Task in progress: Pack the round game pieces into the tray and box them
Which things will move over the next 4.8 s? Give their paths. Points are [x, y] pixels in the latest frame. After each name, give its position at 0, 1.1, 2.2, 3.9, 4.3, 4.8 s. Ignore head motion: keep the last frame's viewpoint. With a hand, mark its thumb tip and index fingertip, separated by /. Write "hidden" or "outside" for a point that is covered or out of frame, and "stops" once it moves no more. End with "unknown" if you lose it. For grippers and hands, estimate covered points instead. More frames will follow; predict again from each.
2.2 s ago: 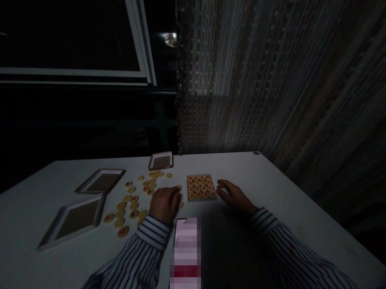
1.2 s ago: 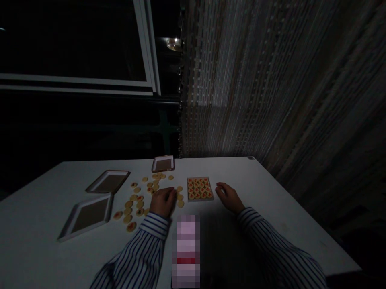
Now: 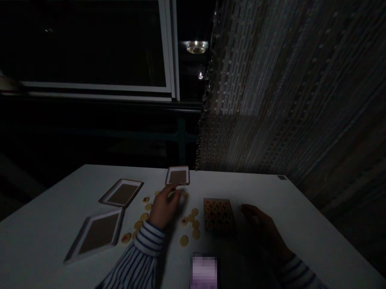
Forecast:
small square Chinese chess box lid: [177, 176] [178, 176] [180, 171] [210, 199] [210, 201] [214, 203]
left hand: [180, 192]/[179, 185] [167, 182]/[168, 179] [166, 176]/[166, 172] [190, 212]/[190, 202] [191, 212]/[189, 202] [195, 217]/[193, 207]
right hand: [246, 213]/[241, 207] [189, 179]/[190, 183] [193, 176]/[190, 179] [224, 225]/[222, 204] [227, 231]/[224, 212] [234, 228]/[231, 212]

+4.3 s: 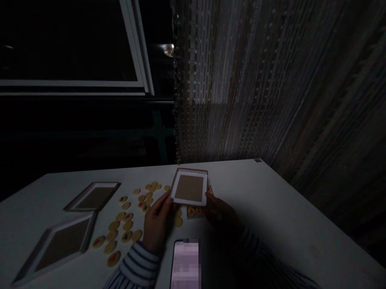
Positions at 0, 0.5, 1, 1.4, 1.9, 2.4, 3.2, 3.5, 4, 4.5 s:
small square Chinese chess box lid: [190, 187] [193, 188] [194, 194] [192, 196] [193, 202] [193, 203] [184, 197] [184, 199] [187, 200] [187, 198]
left hand: [170, 199]/[170, 191] [174, 202]/[174, 195] [174, 205]/[174, 196] [175, 209]/[173, 195] [174, 210]/[171, 194] [173, 208]/[171, 196] [166, 203]/[164, 196] [168, 202]/[167, 195] [168, 201]/[168, 196] [171, 203]/[167, 194]
right hand: [206, 210]/[203, 193] [213, 207]/[210, 192] [215, 207]/[210, 196] [216, 208]/[210, 195] [216, 208]/[210, 198] [215, 208]/[210, 200] [213, 209]/[208, 197] [212, 209]/[206, 196] [211, 206]/[205, 196] [212, 205]/[208, 195]

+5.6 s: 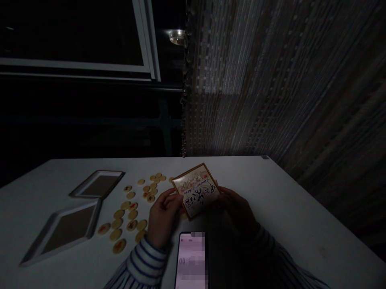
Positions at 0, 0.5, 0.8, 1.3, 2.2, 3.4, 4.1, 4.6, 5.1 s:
small square Chinese chess box lid: [195, 191] [201, 193] [202, 195] [202, 196] [193, 184] [198, 186] [198, 197] [199, 196] [198, 191]
right hand: [220, 196]/[215, 187] [225, 192]/[220, 183] [226, 193]/[221, 183] [226, 195]/[222, 183] [220, 198]/[218, 184] [220, 197]/[216, 185] [223, 196]/[218, 188] [225, 195]/[219, 187] [224, 195]/[222, 182]

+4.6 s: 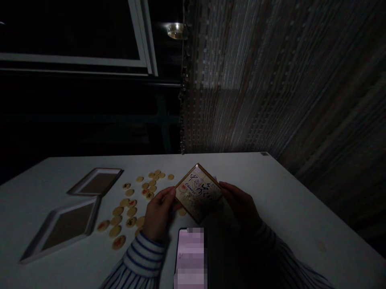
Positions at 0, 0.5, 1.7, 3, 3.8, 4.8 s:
small square Chinese chess box lid: [198, 193] [197, 188] [200, 179] [195, 171] [207, 166] [202, 163]
left hand: [175, 191]/[177, 188] [173, 190]/[174, 187] [181, 194]/[180, 193] [181, 187]/[181, 183] [196, 182]/[196, 165] [189, 171]/[191, 161]
right hand: [223, 191]/[218, 183] [223, 191]/[221, 178] [219, 195]/[216, 178] [214, 192]/[209, 180] [225, 180]/[222, 171] [218, 171]/[214, 162]

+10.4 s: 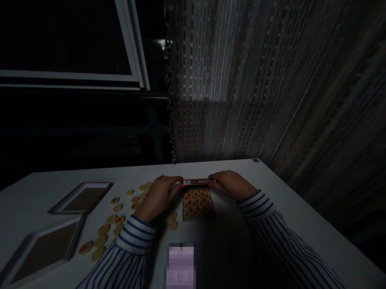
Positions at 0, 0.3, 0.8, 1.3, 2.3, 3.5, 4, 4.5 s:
small square Chinese chess box lid: [197, 181] [197, 182] [197, 184] [196, 187] [198, 192] [197, 195] stops
left hand: [184, 186]/[185, 180] [183, 186]/[185, 182] [183, 187]/[184, 183] [182, 190]/[184, 185] [184, 200]/[186, 192] [184, 208]/[188, 197] [184, 211]/[187, 200] [184, 213]/[188, 203]
right hand: [210, 184]/[209, 182] [209, 185]/[209, 182] [210, 187]/[208, 183] [211, 190]/[208, 183] [213, 196]/[210, 187] [215, 202]/[212, 195] [214, 205]/[212, 197] [215, 207]/[212, 199]

